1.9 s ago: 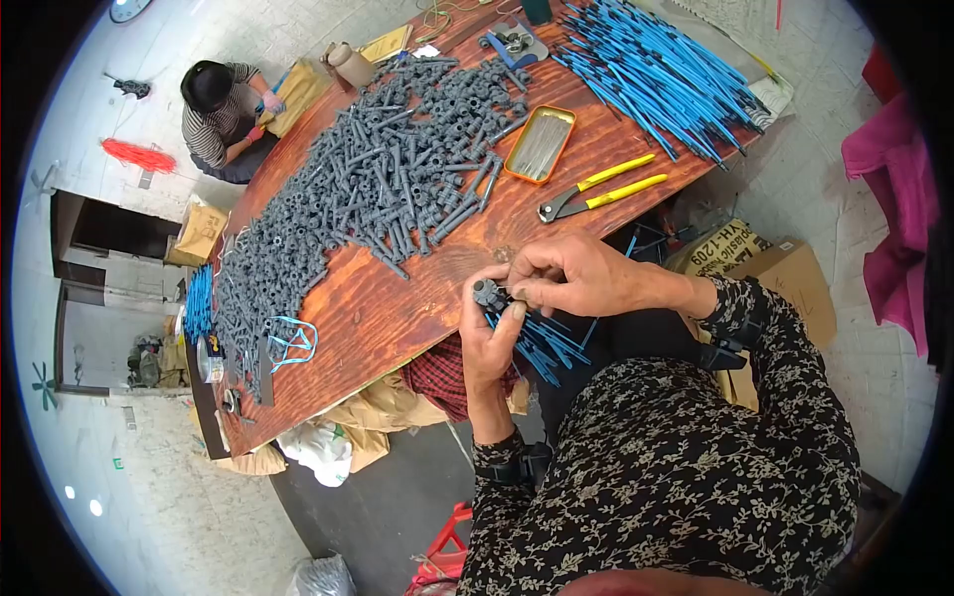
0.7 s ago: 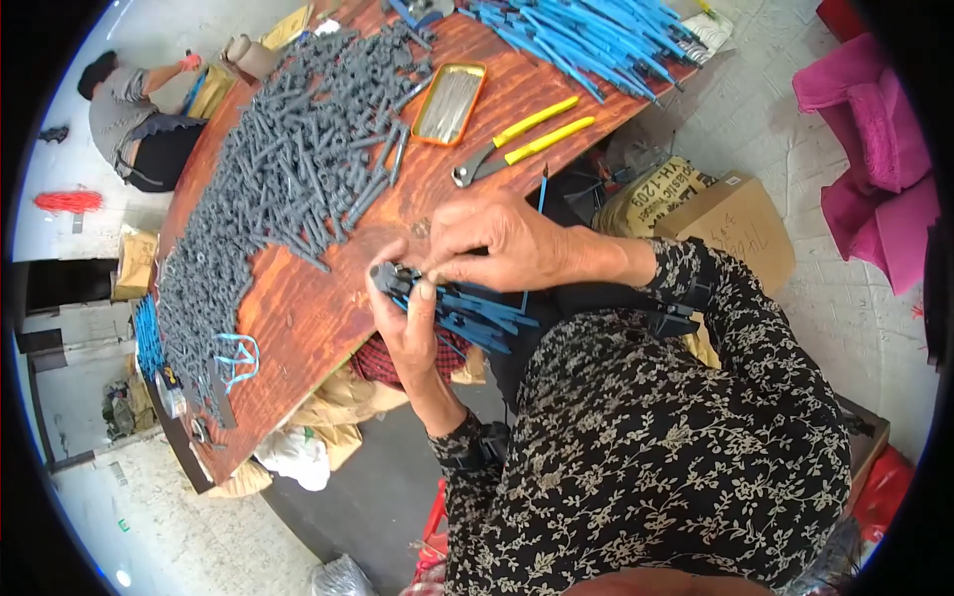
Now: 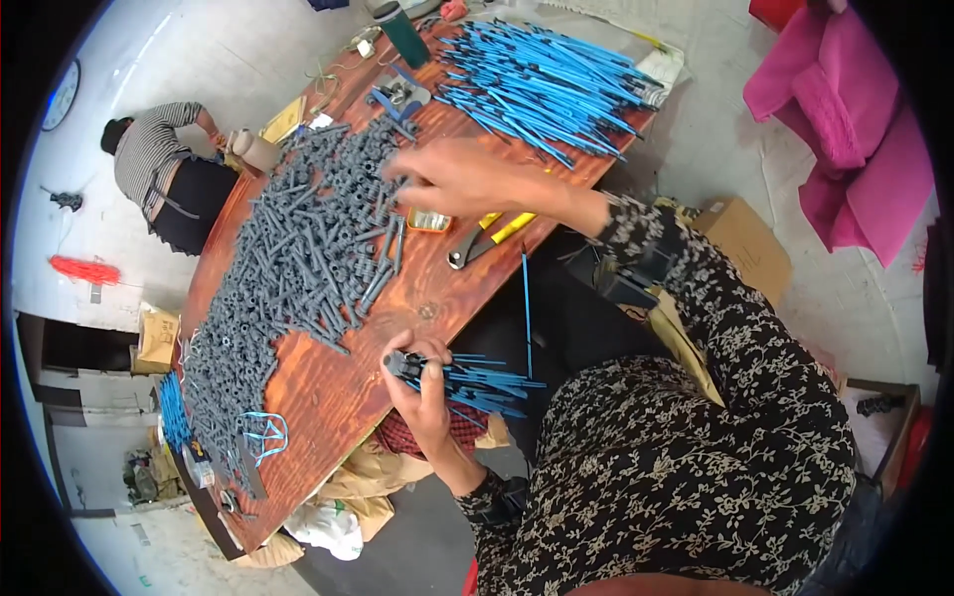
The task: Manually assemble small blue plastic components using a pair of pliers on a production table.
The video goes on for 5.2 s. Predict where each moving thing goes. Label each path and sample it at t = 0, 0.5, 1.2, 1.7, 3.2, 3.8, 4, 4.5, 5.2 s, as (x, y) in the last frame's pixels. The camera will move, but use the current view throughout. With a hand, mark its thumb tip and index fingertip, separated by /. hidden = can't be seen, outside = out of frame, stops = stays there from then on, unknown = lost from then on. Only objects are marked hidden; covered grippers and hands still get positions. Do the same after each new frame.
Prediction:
yellow-handled pliers: (496, 231) (496, 231) (504, 226) (500, 217) (495, 299) (506, 328) (525, 340) (543, 377) (529, 339)
bundle of blue plastic ribs: (465, 381) (464, 383) (467, 382) (475, 371) (473, 381) (473, 384) (478, 384) (479, 394) (478, 381)
left hand: (436, 362)/(407, 335) (432, 365)/(402, 335) (429, 361)/(397, 332) (438, 351)/(407, 321) (454, 354)/(431, 326) (456, 362)/(434, 343) (461, 367)/(438, 346) (464, 388)/(441, 354) (452, 373)/(431, 347)
right hand: (399, 183)/(391, 173) (525, 243)/(509, 213) (507, 245)/(508, 226) (502, 237)/(511, 212) (514, 296)/(506, 277) (522, 343)/(526, 302) (522, 358)/(556, 339) (518, 349)/(567, 372) (529, 358)/(527, 330)

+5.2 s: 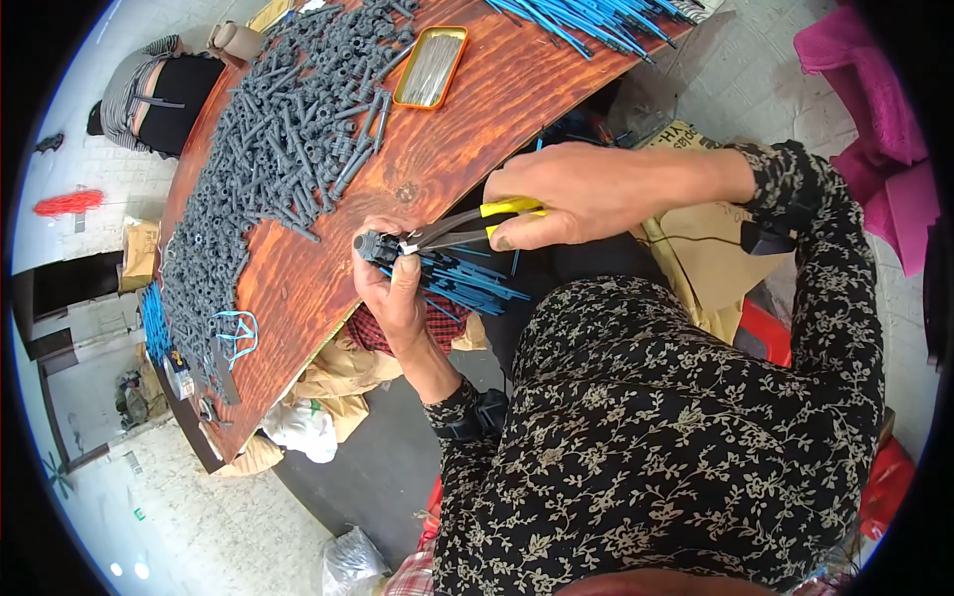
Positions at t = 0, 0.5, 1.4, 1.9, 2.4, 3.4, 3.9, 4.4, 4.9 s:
yellow-handled pliers: (499, 219) (518, 238) (518, 238) (498, 239) (482, 210) (500, 220) (481, 212) (479, 210) (490, 210)
bundle of blue plastic ribs: (443, 273) (450, 284) (448, 286) (440, 287) (435, 276) (434, 280) (435, 291) (436, 293) (445, 297)
left hand: (412, 259)/(393, 231) (419, 271)/(405, 232) (414, 279)/(395, 233) (402, 280)/(393, 238) (395, 265)/(383, 227) (395, 277)/(383, 230) (384, 290)/(375, 227) (389, 292)/(382, 232) (404, 292)/(402, 251)
right hand: (502, 248)/(506, 218) (492, 202)/(539, 279) (521, 223)/(549, 289) (514, 221)/(540, 278) (530, 235)/(540, 211) (545, 238)/(551, 240) (536, 218)/(512, 221) (543, 208)/(510, 219) (558, 204)/(512, 220)

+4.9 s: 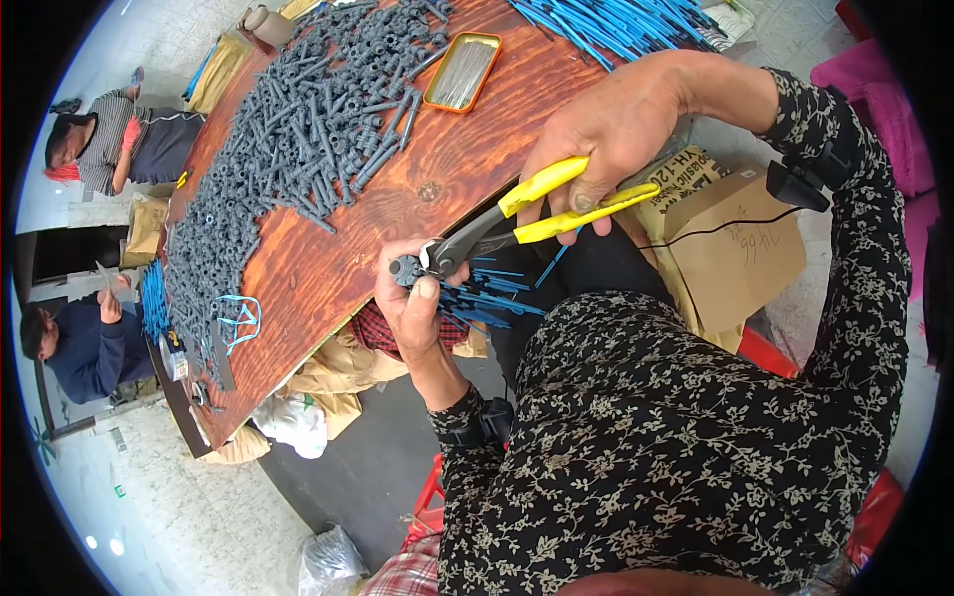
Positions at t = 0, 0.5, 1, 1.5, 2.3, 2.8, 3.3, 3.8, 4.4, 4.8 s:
yellow-handled pliers: (522, 213) (519, 209) (513, 207) (503, 229) (537, 218) (503, 227) (532, 244) (508, 214) (523, 237) (515, 216)
left hand: (429, 285)/(428, 245) (431, 278)/(425, 242) (428, 270)/(408, 218) (413, 263)/(367, 209) (462, 272)/(429, 216) (417, 277)/(405, 237) (427, 281)/(416, 229) (420, 279)/(410, 226) (425, 285)/(425, 240) (435, 273)/(417, 239)
right hand: (587, 213)/(541, 224) (581, 208)/(545, 213) (571, 214)/(535, 210) (547, 245)/(497, 226) (568, 219)/(521, 215) (584, 249)/(545, 207) (582, 232)/(589, 256) (586, 225)/(540, 168) (553, 222)/(582, 262) (560, 225)/(584, 250)

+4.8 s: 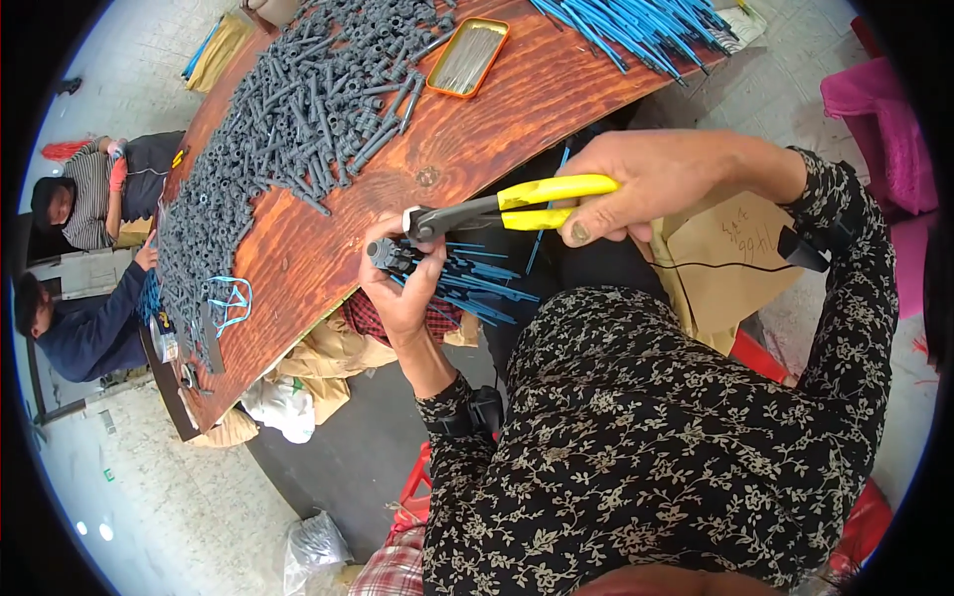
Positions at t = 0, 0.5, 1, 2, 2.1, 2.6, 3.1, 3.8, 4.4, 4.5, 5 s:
yellow-handled pliers: (516, 206) (509, 219) (510, 221) (520, 205) (519, 199) (524, 211) (513, 227) (520, 113) (501, 126) (499, 133) (475, 141)
bundle of blue plastic ribs: (455, 276) (453, 280) (460, 279) (460, 271) (462, 270) (473, 270) (461, 280) (434, 281) (415, 296) (398, 314) (429, 299)
left hand: (430, 260)/(413, 225) (428, 273)/(390, 221) (442, 268)/(410, 225) (451, 254)/(402, 199) (451, 253)/(408, 201) (458, 254)/(422, 206) (443, 266)/(392, 215) (422, 266)/(398, 230) (386, 293)/(370, 275) (338, 325)/(321, 310) (299, 320)/(298, 315)
right hand: (562, 217)/(585, 244) (574, 230)/(578, 233) (577, 231)/(588, 235) (593, 224)/(606, 218) (596, 221)/(610, 216) (602, 230)/(621, 225) (584, 247)/(605, 247) (565, 146)/(568, 125) (560, 141)/(527, 98) (551, 140)/(519, 103) (521, 174)/(495, 143)

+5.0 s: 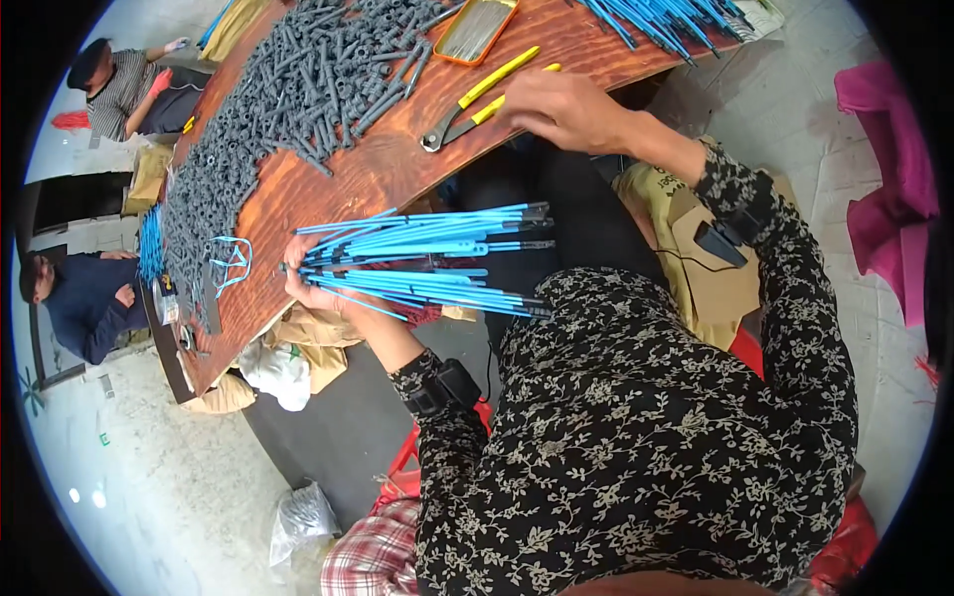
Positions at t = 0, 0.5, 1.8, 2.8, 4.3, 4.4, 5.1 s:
bundle of blue plastic ribs: (422, 261) (478, 263) (460, 272) stops
left hand: (292, 275)/(291, 271) (371, 236)/(393, 217) (446, 271)/(436, 250) (467, 272)/(422, 234) (461, 280)/(429, 245) (461, 281)/(428, 247) (460, 273)/(411, 236)
right hand: (520, 140)/(495, 108) (486, 251)/(444, 207) (500, 298)/(459, 253) (471, 274)/(461, 251) stops

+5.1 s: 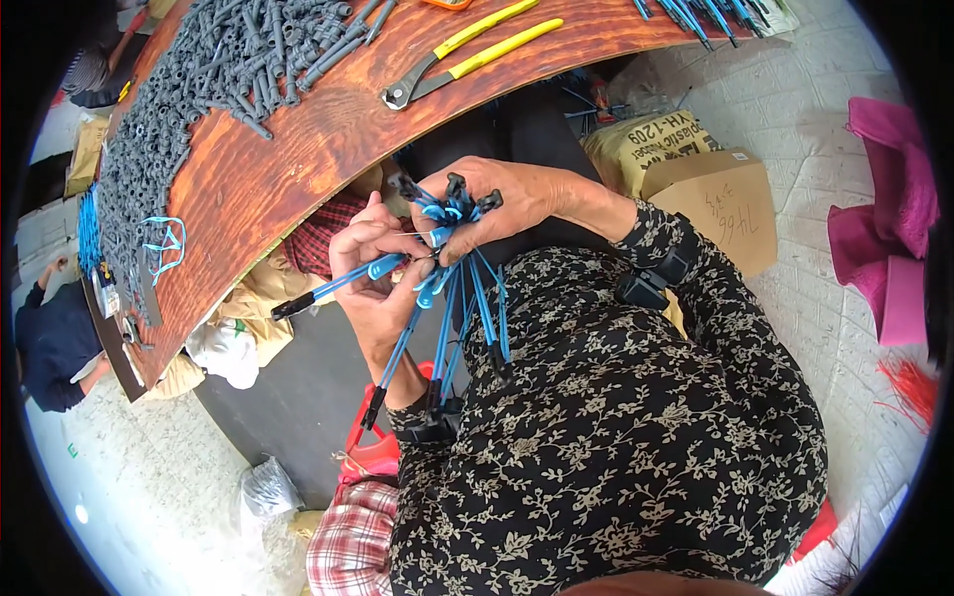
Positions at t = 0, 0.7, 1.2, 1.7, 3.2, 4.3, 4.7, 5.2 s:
bundle of blue plastic ribs: (440, 259) (434, 237) (447, 240) (454, 238) (449, 235) (458, 261) (454, 257) (458, 251)
gray notched plastic tube: hidden hidden hidden hidden (282, 79) (401, 227) (409, 227) (276, 106)
left hand: (432, 260)/(371, 216) (431, 244)/(382, 206) (437, 241)/(391, 204) (445, 247)/(403, 206) (295, 71)/(290, 58) (409, 246)/(409, 206) (411, 249)/(409, 217) (286, 115)/(268, 96)
right hand: (447, 265)/(438, 237) (447, 247)/(434, 231) (448, 236)/(441, 220) (460, 243)/(451, 225) (463, 245)/(447, 235) (472, 264)/(456, 253) (467, 263)/(462, 249) (464, 258)/(443, 246)

